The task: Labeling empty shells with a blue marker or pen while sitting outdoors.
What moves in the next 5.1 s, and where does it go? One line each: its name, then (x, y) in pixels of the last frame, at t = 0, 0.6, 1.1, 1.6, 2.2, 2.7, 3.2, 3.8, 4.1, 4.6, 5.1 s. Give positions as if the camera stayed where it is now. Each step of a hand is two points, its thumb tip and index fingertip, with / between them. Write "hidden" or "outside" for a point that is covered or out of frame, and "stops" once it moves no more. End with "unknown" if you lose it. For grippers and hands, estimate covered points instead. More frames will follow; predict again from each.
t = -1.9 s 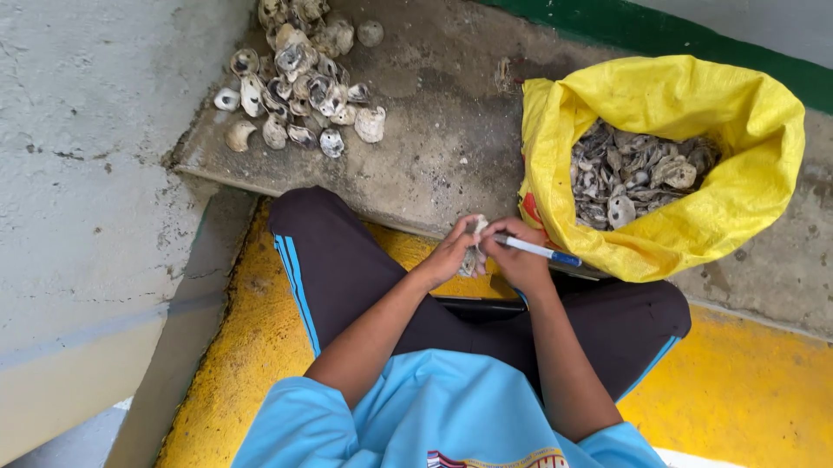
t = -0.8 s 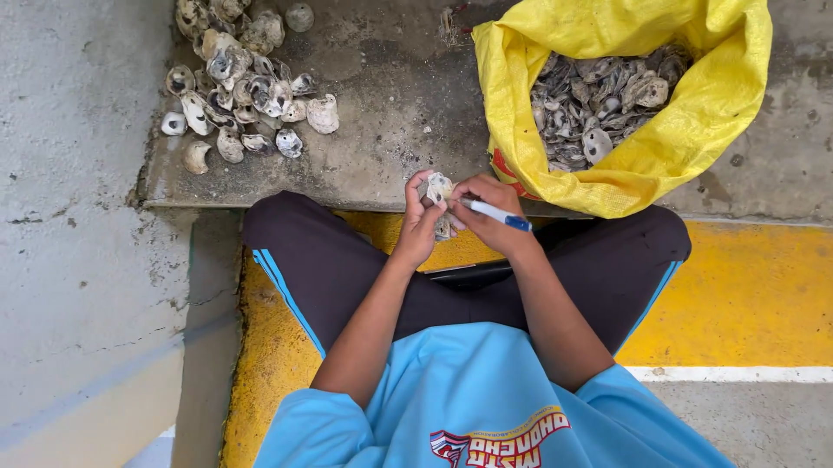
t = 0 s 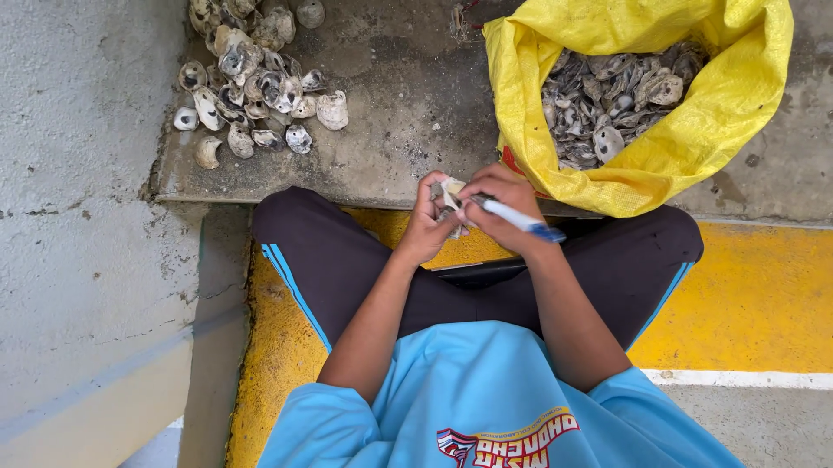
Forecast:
white and blue paintbrush: (510, 216) (514, 205) (529, 195) (511, 198) (504, 202) (507, 200) (507, 201) (515, 197) (524, 198) (524, 197) (549, 204)
whitish oyster shells: (450, 203) (454, 202) (461, 199) (464, 206) (461, 203) (461, 201) (464, 199) (459, 205) (463, 201) (471, 211) (479, 215)
left hand: (464, 210)/(446, 177) (467, 213)/(454, 179) (469, 214)/(457, 181) (472, 217)/(464, 184) (473, 220)/(459, 185) (468, 214)/(463, 182) (471, 215)/(466, 183) (470, 217)/(465, 185) (470, 216)/(465, 183) (479, 231)/(468, 180) (476, 234)/(470, 180)
right hand: (471, 204)/(469, 193) (471, 207)/(468, 197) (475, 201)/(470, 192) (477, 204)/(473, 195) (476, 213)/(473, 203) (470, 211)/(478, 201) (472, 208)/(477, 200) (473, 204)/(479, 198) (477, 204)/(481, 198) (490, 195)/(501, 201) (498, 208)/(516, 212)

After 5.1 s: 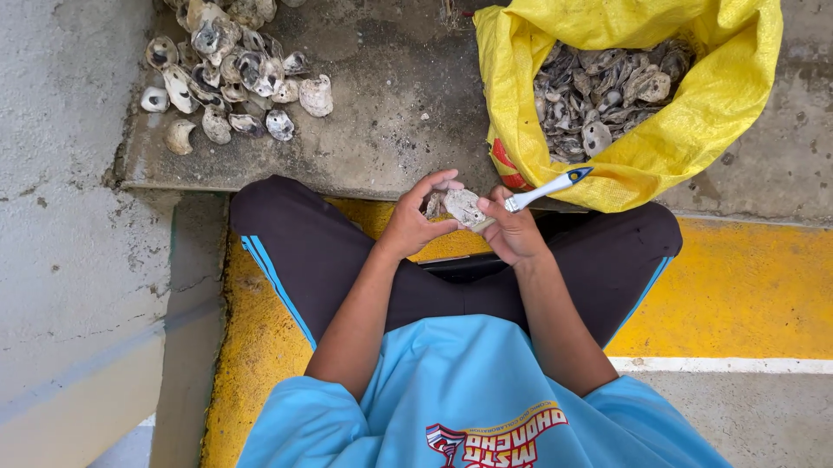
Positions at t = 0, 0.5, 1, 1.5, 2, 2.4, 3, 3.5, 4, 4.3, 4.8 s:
white and blue paintbrush: (534, 196) (513, 202) (552, 198) (512, 206) (520, 197) (514, 209) (512, 201) (517, 195) (503, 204) stops
whitish oyster shells: (463, 208) (447, 198) (431, 183) (448, 201) (438, 197) (446, 199) (440, 198) (435, 203) (438, 209) (437, 208) (432, 203)
left hand: (461, 227)/(455, 172) (455, 230)/(449, 165) (437, 192)/(434, 157) (430, 198)/(460, 181) (426, 191)/(451, 171) (439, 199)/(455, 177) (434, 197)/(453, 177) (427, 195)/(448, 179) (433, 201)/(453, 184) (434, 204)/(454, 187) (427, 202)/(450, 188)
right hand: (483, 200)/(501, 205) (470, 204)/(483, 211) (486, 204)/(500, 191) (464, 209)/(471, 198) (478, 192)/(476, 185) (462, 206)/(462, 200) (462, 200)/(463, 197) (467, 197)/(467, 191) (468, 200)/(467, 190) (468, 197)/(464, 189) (461, 199)/(462, 187)

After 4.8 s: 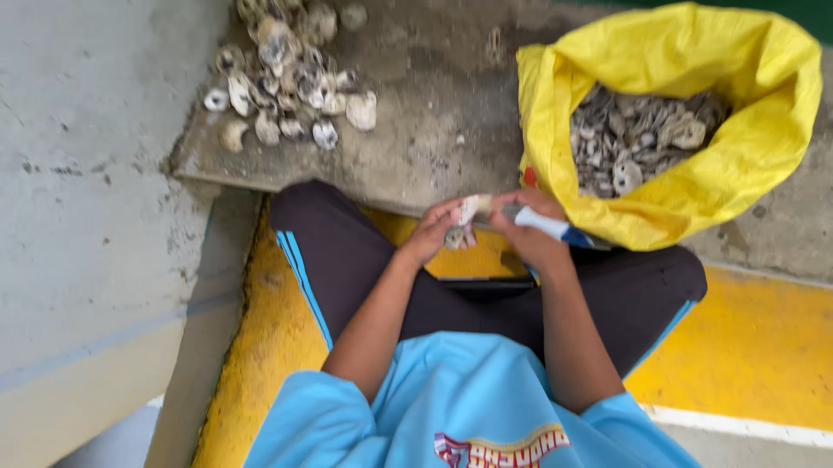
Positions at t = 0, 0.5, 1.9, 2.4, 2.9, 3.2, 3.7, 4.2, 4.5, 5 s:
white and blue paintbrush: (536, 221) (532, 216) (533, 205) (546, 202) (547, 203) (551, 210) (533, 216) (530, 223) (534, 227) (539, 228)
left hand: (459, 215)/(482, 205) (464, 215)/(487, 202) (461, 201)/(481, 207) (464, 202)/(481, 209) (460, 199)/(478, 207) (461, 199)/(479, 203) (458, 196)/(482, 196) stops

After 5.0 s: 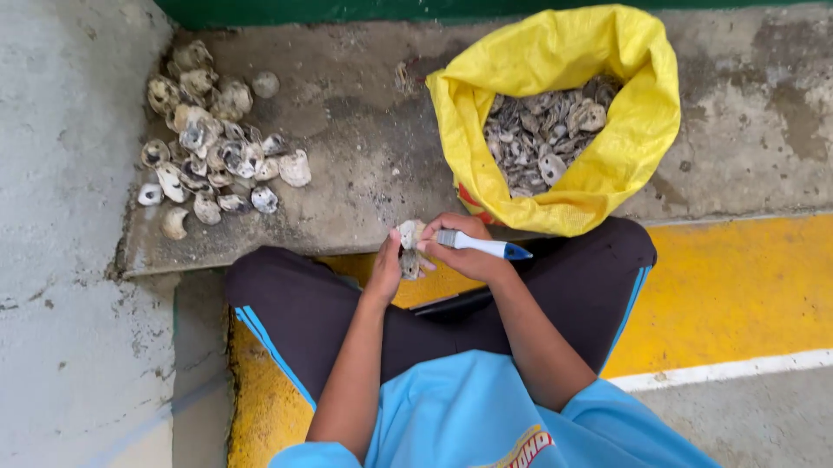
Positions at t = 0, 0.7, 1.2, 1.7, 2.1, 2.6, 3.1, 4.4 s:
white and blue paintbrush: (470, 243) (450, 247) (468, 236) (468, 241) (458, 245) (464, 248) (472, 241) (455, 251)
right hand: (421, 251)/(426, 240) (423, 243)/(425, 229) (426, 239)/(428, 230) (426, 240)/(431, 223) (435, 241)/(426, 227) (437, 249)/(425, 238) (445, 235)/(439, 224) (432, 254)/(419, 244)

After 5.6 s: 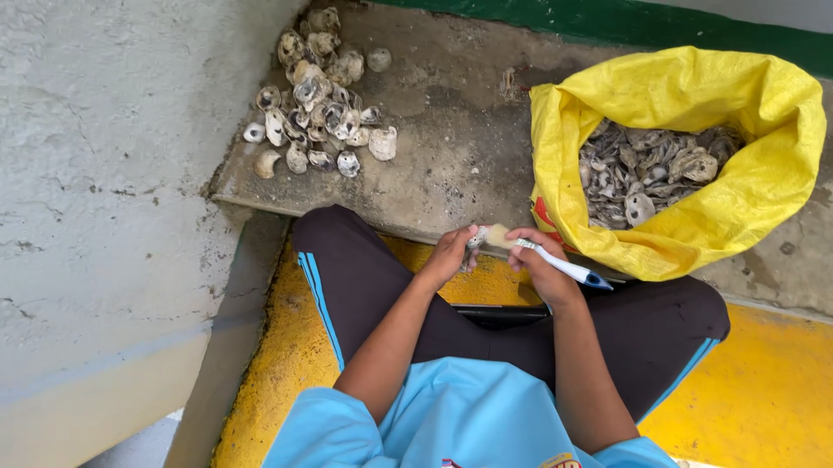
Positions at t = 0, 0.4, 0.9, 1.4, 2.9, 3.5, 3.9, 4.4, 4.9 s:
white and blue paintbrush: (547, 257) (529, 260) (542, 258) (524, 262) (539, 259) (541, 261) (529, 263) (537, 259) (529, 261)

